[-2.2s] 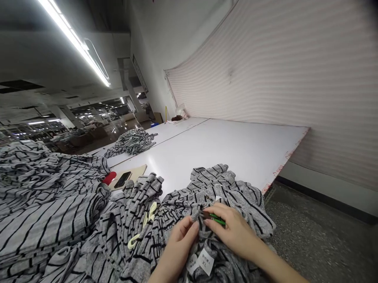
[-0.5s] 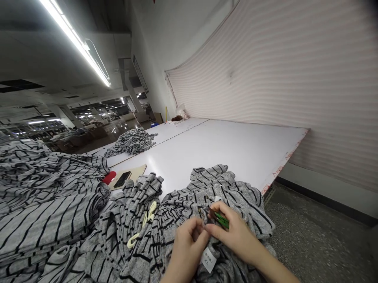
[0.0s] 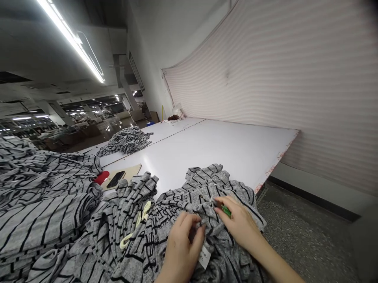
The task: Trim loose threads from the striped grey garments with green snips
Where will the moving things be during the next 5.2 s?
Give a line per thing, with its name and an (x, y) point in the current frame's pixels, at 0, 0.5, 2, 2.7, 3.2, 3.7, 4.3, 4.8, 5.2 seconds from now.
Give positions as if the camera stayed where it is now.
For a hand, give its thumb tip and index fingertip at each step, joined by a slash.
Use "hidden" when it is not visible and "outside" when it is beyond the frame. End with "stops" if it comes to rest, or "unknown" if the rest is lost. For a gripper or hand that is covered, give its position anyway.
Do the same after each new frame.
green thread snips: (223, 209) (233, 262) (214, 238) (219, 201) (223, 203) (210, 206) (214, 203) (223, 201) (224, 201)
striped grey garment: (208, 263) (199, 271) hidden hidden hidden hidden hidden hidden hidden
striped grey garment: (213, 224) (209, 251) (197, 254) (193, 254) (193, 254) (193, 254) hidden hidden hidden
striped grey garment: hidden (222, 213) (222, 213) (210, 219) (207, 217) (203, 221) (203, 220) (204, 219) (208, 219)
left hand: (202, 226)/(202, 227) (205, 230)/(210, 218) (183, 231)/(188, 227) (200, 211)/(200, 201) (199, 204)/(204, 192) (203, 205)/(202, 208) (202, 205)/(202, 207) (201, 206)/(201, 206) (205, 208)/(203, 207)
right hand: (219, 207)/(215, 202) (237, 267)/(230, 268) (206, 238)/(202, 224) (212, 199)/(208, 196) (216, 203)/(211, 198) (212, 206)/(206, 202) (214, 203)/(207, 198) (215, 202)/(212, 197) (214, 203)/(211, 199)

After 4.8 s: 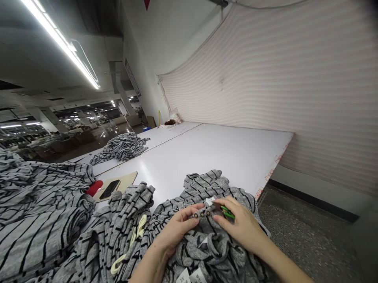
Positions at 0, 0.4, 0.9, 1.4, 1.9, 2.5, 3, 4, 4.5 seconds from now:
green thread snips: (225, 211) (225, 213) (228, 221) (231, 238) (229, 230) (231, 237) (222, 219) (228, 238) (216, 220)
striped grey garment: (206, 234) (210, 234) (213, 240) (212, 249) (217, 245) (209, 242) (207, 243) (210, 258) (213, 282)
striped grey garment: hidden hidden hidden hidden hidden hidden (204, 211) (204, 211) (203, 230)
left hand: (201, 219)/(202, 219) (206, 221)/(204, 220) (201, 222)/(203, 225) (197, 231)/(202, 240) (204, 240)/(202, 249) (206, 214)/(208, 223) (202, 215)/(203, 225) (193, 240)/(198, 241) (212, 276)/outside
right hand: (216, 214)/(212, 207) (215, 215)/(212, 211) (219, 223)/(215, 217) (224, 236)/(216, 233) (225, 228)/(226, 230) (225, 235)/(221, 231) (215, 217)/(209, 212) (221, 236)/(215, 234) (211, 221)/(212, 217)

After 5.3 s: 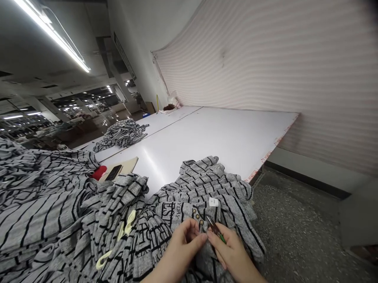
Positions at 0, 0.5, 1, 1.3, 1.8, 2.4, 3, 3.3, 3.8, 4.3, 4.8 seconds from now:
green thread snips: (216, 230) (218, 225) (216, 225) (213, 218) (213, 216) (210, 217) (213, 215) (209, 213) (215, 220) (218, 245) (207, 229)
striped grey garment: (204, 240) (205, 259) (205, 258) (206, 255) (205, 251) (208, 250) (208, 251) (199, 250) (193, 265) (194, 272) (186, 269)
left hand: (207, 235)/(200, 234) (202, 233)/(198, 235) (201, 235)/(198, 230) (201, 236)/(197, 225) (200, 238)/(197, 221) (198, 244)/(198, 225) (198, 243)/(197, 225) (190, 234)/(187, 223) (184, 237)/(184, 230) (190, 248)/(186, 236) (182, 233)/(187, 223)
right hand: (207, 229)/(209, 242) (215, 228)/(208, 219) (211, 223)/(204, 220) (209, 219)/(203, 214) (207, 215)/(201, 213) (206, 215)/(202, 214) (205, 213)/(202, 212) (197, 219)/(199, 221) (200, 222)/(201, 221) (205, 245)/(205, 243) (198, 230)/(195, 226)

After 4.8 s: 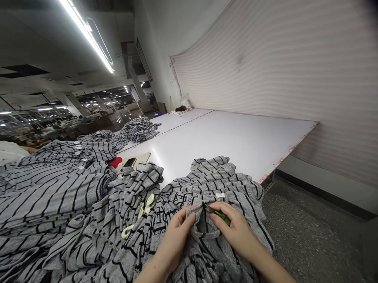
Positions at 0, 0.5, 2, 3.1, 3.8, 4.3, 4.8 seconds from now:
green thread snips: (220, 215) (213, 214) (214, 216) (214, 225) (245, 270) (232, 239) (230, 225)
striped grey garment: (204, 237) (199, 233) (202, 237) (203, 243) (217, 257) (216, 254) (209, 242)
left hand: (197, 214)/(200, 208) (190, 215)/(195, 210) (197, 220)/(199, 214) (204, 224)/(204, 227) (206, 232)/(210, 219) (199, 233)/(207, 233) (208, 217)/(207, 228)
right hand: (212, 214)/(208, 212) (209, 212)/(204, 209) (209, 215)/(204, 213) (208, 225)/(205, 219) (235, 271)/(236, 275) (225, 236)/(218, 225) (220, 225)/(217, 219)

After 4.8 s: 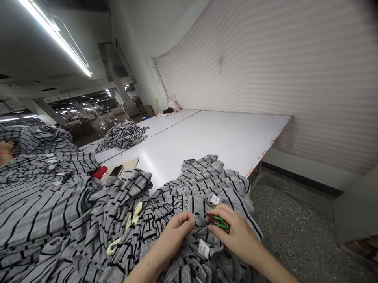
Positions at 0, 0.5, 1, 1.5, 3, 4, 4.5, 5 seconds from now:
green thread snips: (219, 222) (221, 217) (225, 195) (219, 195) (228, 202) (220, 211) (235, 203) (223, 212)
striped grey garment: (200, 244) (203, 246) (208, 251) hidden hidden hidden hidden hidden
striped grey garment: (201, 206) (201, 206) (216, 211) (218, 222) (222, 222) (213, 231) (215, 231) (204, 229)
left hand: (197, 218)/(197, 229) (196, 226)/(190, 232) (204, 229)/(205, 226) (204, 204)/(202, 212) (197, 205)/(197, 204) (204, 210)/(193, 213) (205, 207)/(202, 209) (203, 205)/(200, 209)
right hand: (210, 224)/(207, 219) (214, 216)/(211, 212) (215, 191)/(217, 197) (211, 195)/(212, 196) (216, 198)/(216, 205) (211, 210)/(214, 214) (219, 200)/(219, 198) (215, 213)/(210, 208)

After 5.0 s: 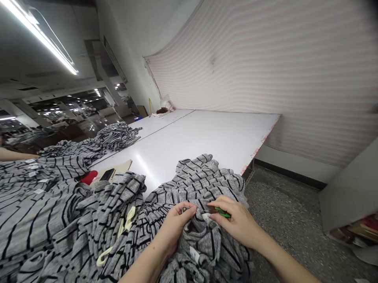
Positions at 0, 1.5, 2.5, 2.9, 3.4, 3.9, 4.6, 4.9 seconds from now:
green thread snips: (220, 212) (219, 264) (205, 224) (207, 225) (211, 225) (214, 226) (226, 224) (230, 236)
striped grey garment: (201, 234) (204, 244) (195, 239) (196, 240) (197, 241) (197, 243) (205, 245) (209, 246)
left hand: (199, 206)/(196, 211) (194, 227)/(196, 220) (191, 220)/(190, 209) (191, 221)/(190, 210) (191, 221)/(191, 211) (192, 220)/(193, 210) (195, 226)/(192, 207) (203, 214)/(200, 217)
right hand: (212, 214)/(206, 209) (225, 249)/(211, 243) (205, 226)/(200, 222) (204, 226)/(199, 222) (205, 225)/(199, 220) (210, 227)/(204, 223) (222, 223)/(220, 225) (222, 235)/(221, 237)

